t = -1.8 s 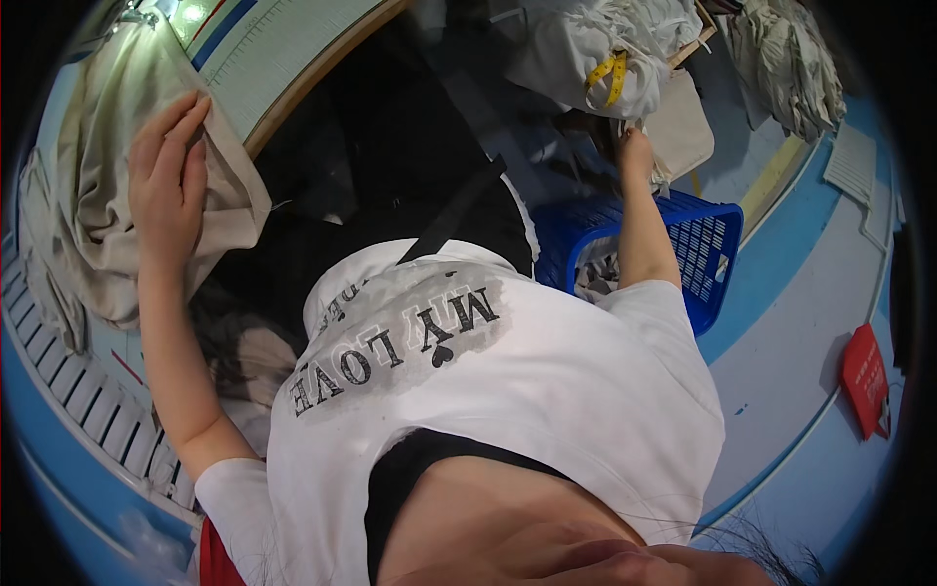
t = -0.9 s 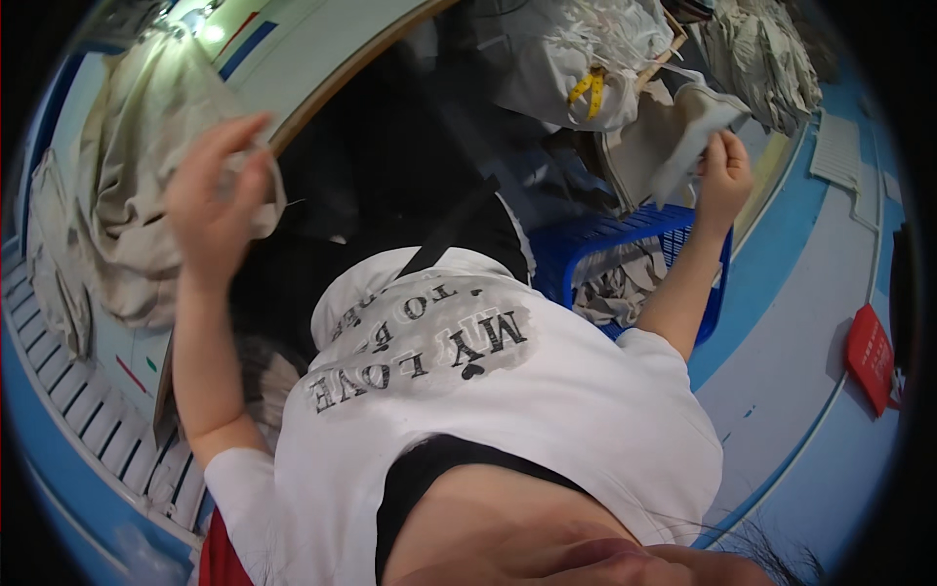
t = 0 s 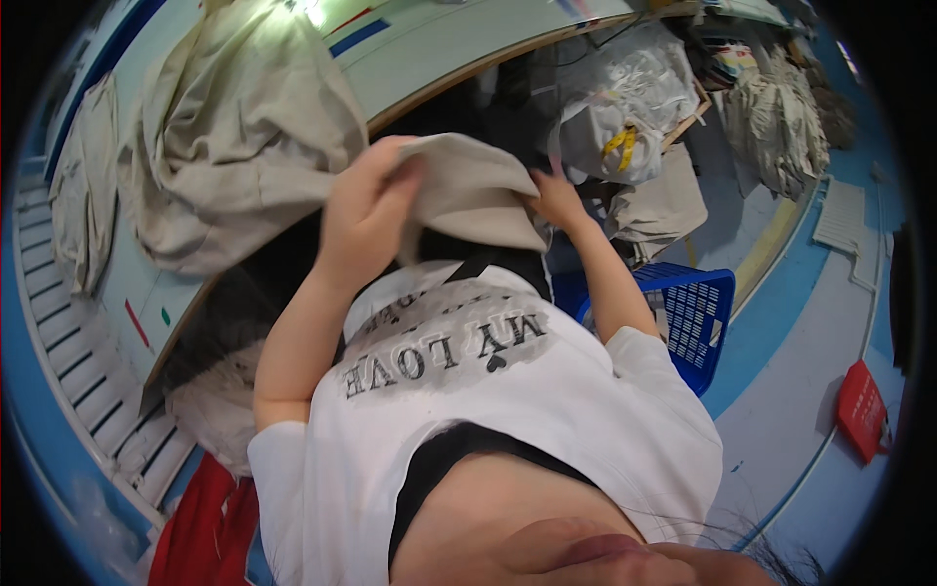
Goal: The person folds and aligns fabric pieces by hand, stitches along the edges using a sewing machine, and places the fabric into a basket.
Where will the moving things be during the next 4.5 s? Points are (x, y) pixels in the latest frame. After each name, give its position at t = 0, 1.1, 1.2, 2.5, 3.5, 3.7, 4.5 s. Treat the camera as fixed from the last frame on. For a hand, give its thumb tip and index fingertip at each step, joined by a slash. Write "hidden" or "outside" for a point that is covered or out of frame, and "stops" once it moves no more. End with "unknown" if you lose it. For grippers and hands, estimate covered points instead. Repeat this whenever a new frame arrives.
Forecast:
beige fabric panel: (466, 190) (190, 242) (181, 224) (265, 162) (280, 168) stops
right hand: (517, 198)/(528, 176) (435, 90)/(443, 78) (396, 83)/(404, 69) (339, 165)/(338, 133) (386, 162)/(410, 177) stops

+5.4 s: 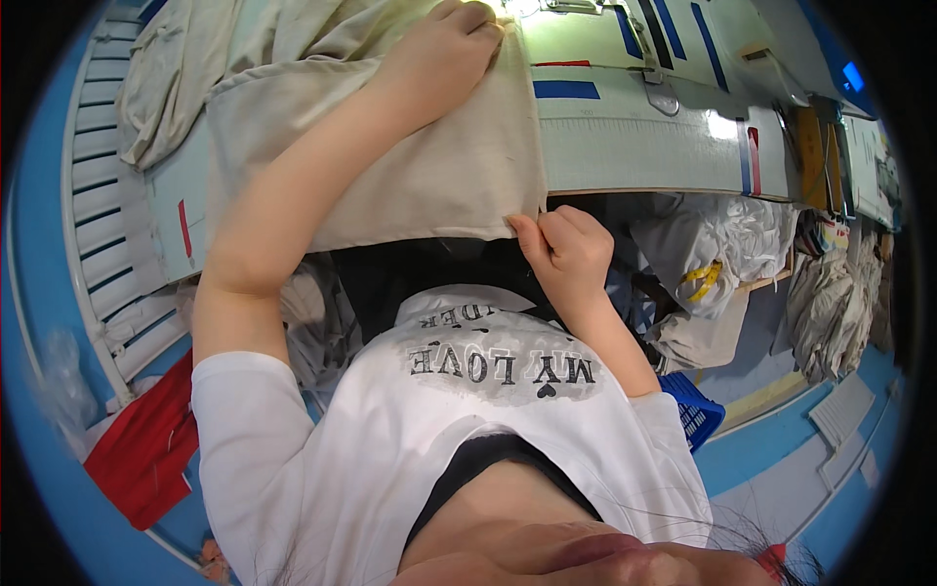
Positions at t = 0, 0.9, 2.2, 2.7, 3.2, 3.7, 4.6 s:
beige fabric panel: (417, 168) (412, 168) (411, 174) (408, 173) (407, 171) (399, 170) (388, 165)
left hand: (492, 49)/(492, 40) (494, 54)/(506, 39) (519, 94)/(510, 28) (510, 86)/(508, 40) (498, 64)/(510, 42) (493, 74)/(519, 46) (492, 66)/(519, 46)
right hand: (512, 215)/(546, 244) (551, 91)/(565, 81) (541, 118)/(548, 98) (546, 141)/(543, 110) (559, 169)/(533, 136) (540, 186)/(519, 160) (542, 158)/(523, 134)

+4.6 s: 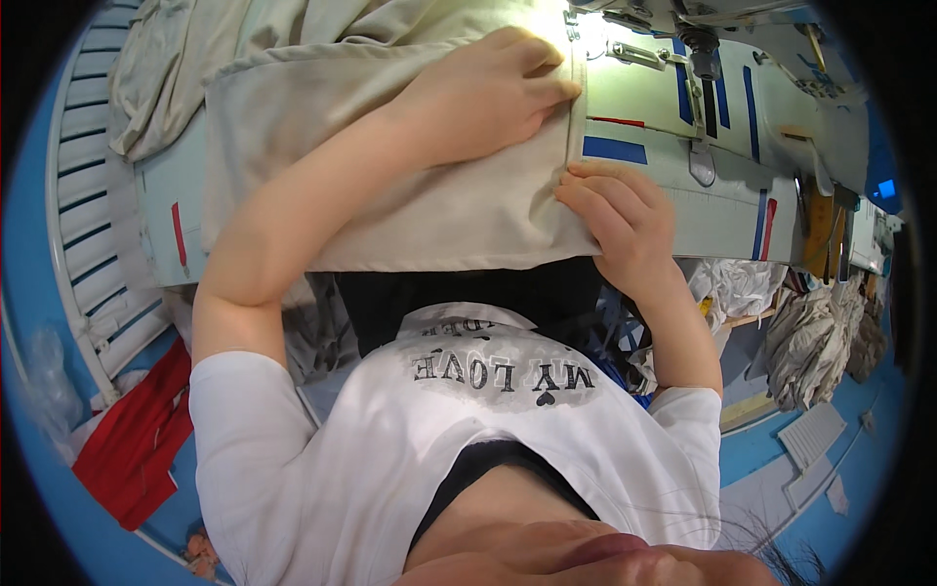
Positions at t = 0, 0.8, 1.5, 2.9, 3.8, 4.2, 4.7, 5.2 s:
beige fabric panel: (417, 198) (433, 156) (439, 99) (352, 65) outside outside outside outside
large beige garment piece: (359, 22) hidden hidden outside (349, 88) (413, 102) (388, 139) (399, 156)
left hand: (540, 102)/(575, 87) (555, 76)/(573, 73) (522, 6)/outside outside unknown
right hand: (579, 213)/(567, 188) (594, 170)/(581, 143) (597, 108)/(582, 90) (551, 115)/(540, 99) (524, 130)/(530, 110) (465, 99)/(473, 59) (461, 80)/(456, 47) (521, 215)/(512, 200)

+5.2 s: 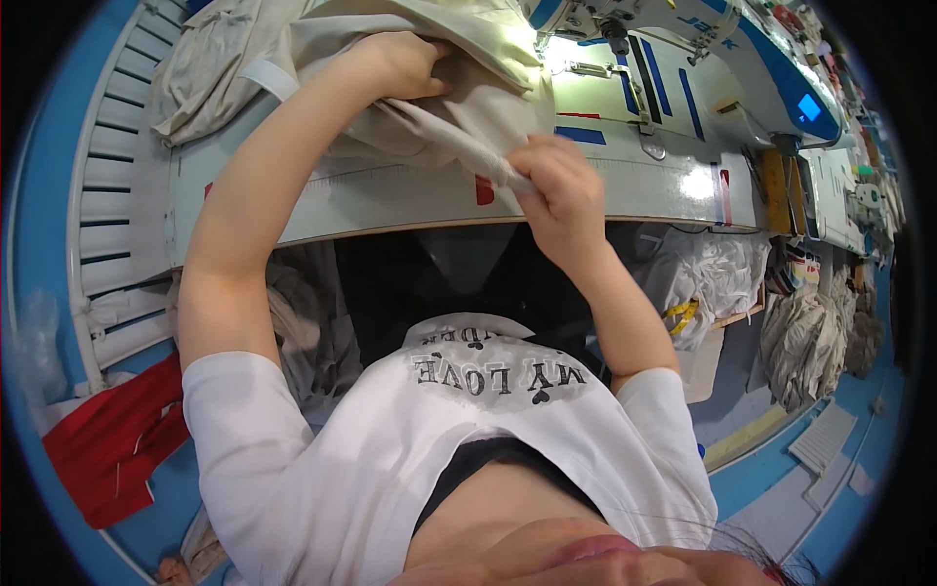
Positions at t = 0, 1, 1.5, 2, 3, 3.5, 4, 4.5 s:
beige fabric panel: (417, 26) (398, 64) (393, 68) (388, 76) (379, 81) (378, 80) (388, 77) (366, 66)
large beige garment piece: (425, 129) (377, 134) (373, 139) (371, 145) (369, 146) (368, 145) (370, 149) (366, 123)
left hand: (448, 92)/(444, 59) (517, 128)/(526, 122) (521, 139)/(539, 129) (518, 147)/(541, 139) (516, 155)/(547, 138) (512, 158)/(547, 142) (519, 164)/(546, 147) (523, 136)/(553, 120)
right hand: (513, 185)/(506, 164) (528, 230)/(530, 215) (551, 177)/(565, 138) (562, 194)/(554, 152) (553, 200)/(548, 168) (554, 210)/(543, 173) (556, 209)/(544, 193) (562, 174)/(553, 158)

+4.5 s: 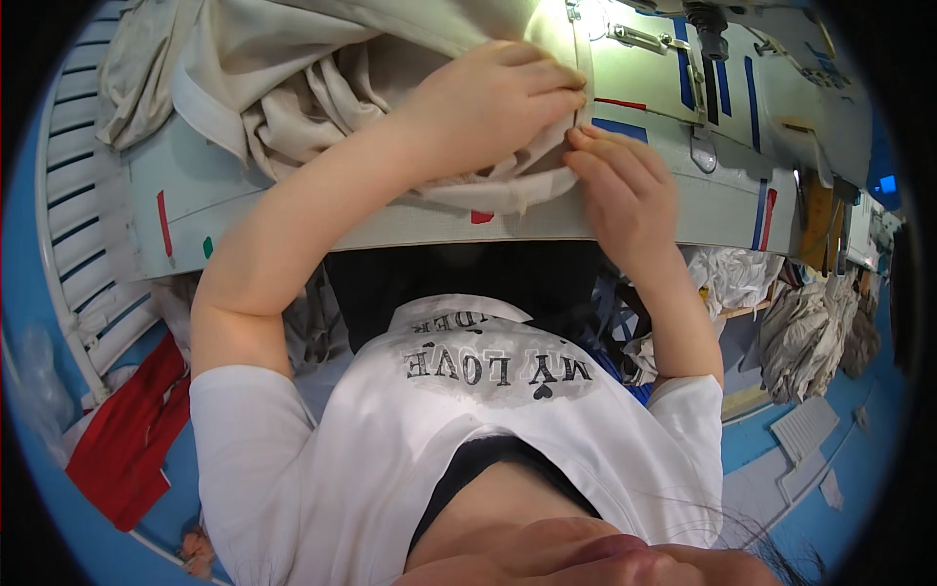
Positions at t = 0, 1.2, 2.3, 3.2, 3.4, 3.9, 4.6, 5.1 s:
beige fabric panel: (315, 29) (233, 38) (341, 18) (310, 92) (296, 129) (504, 85) (487, 77) (478, 73)
large beige garment piece: (322, 105) (320, 43) (289, 35) (457, 155) (391, 62) (400, 167) (351, 136) (361, 148)
left hand: (536, 116)/(578, 100) (507, 54)/(520, 42) unknown
right hand: (583, 172)/(573, 155) (582, 94)/(573, 77) outside (456, 246)/(451, 243) (469, 259)/(464, 258) (499, 263)/(496, 260) (517, 266)/(496, 258) (564, 135)/(546, 124)

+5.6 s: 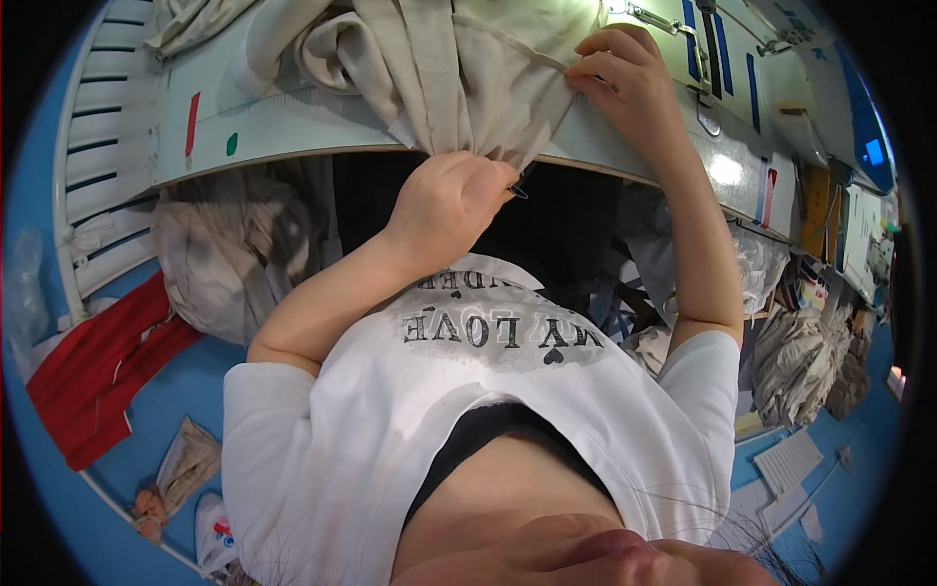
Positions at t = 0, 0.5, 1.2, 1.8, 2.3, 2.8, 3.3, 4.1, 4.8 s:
beige fabric panel: (520, 26) (520, 26) (529, 21) (528, 2) (528, 7) outside outside outside outside
large beige garment piece: (410, 73) (407, 73) (420, 77) (407, 42) (412, 57) (404, 48) (410, 35) (406, 18) outside
left hand: (501, 197)/(503, 183) (491, 186)/(507, 156) (529, 187)/(542, 176) (542, 100)/(573, 79) (539, 111)/(580, 85) (551, 95)/(590, 73) (562, 74)/(594, 56) (559, 62)/(592, 45) (572, 23)/(589, 16)
right hand: (576, 74)/(578, 64) (586, 85)/(574, 73) (579, 107)/(573, 85) (596, 129)/(586, 108) (592, 133)/(586, 114) (596, 143)/(593, 121) (605, 116)/(597, 94) (609, 82)/(602, 60) (612, 57)/(600, 36)

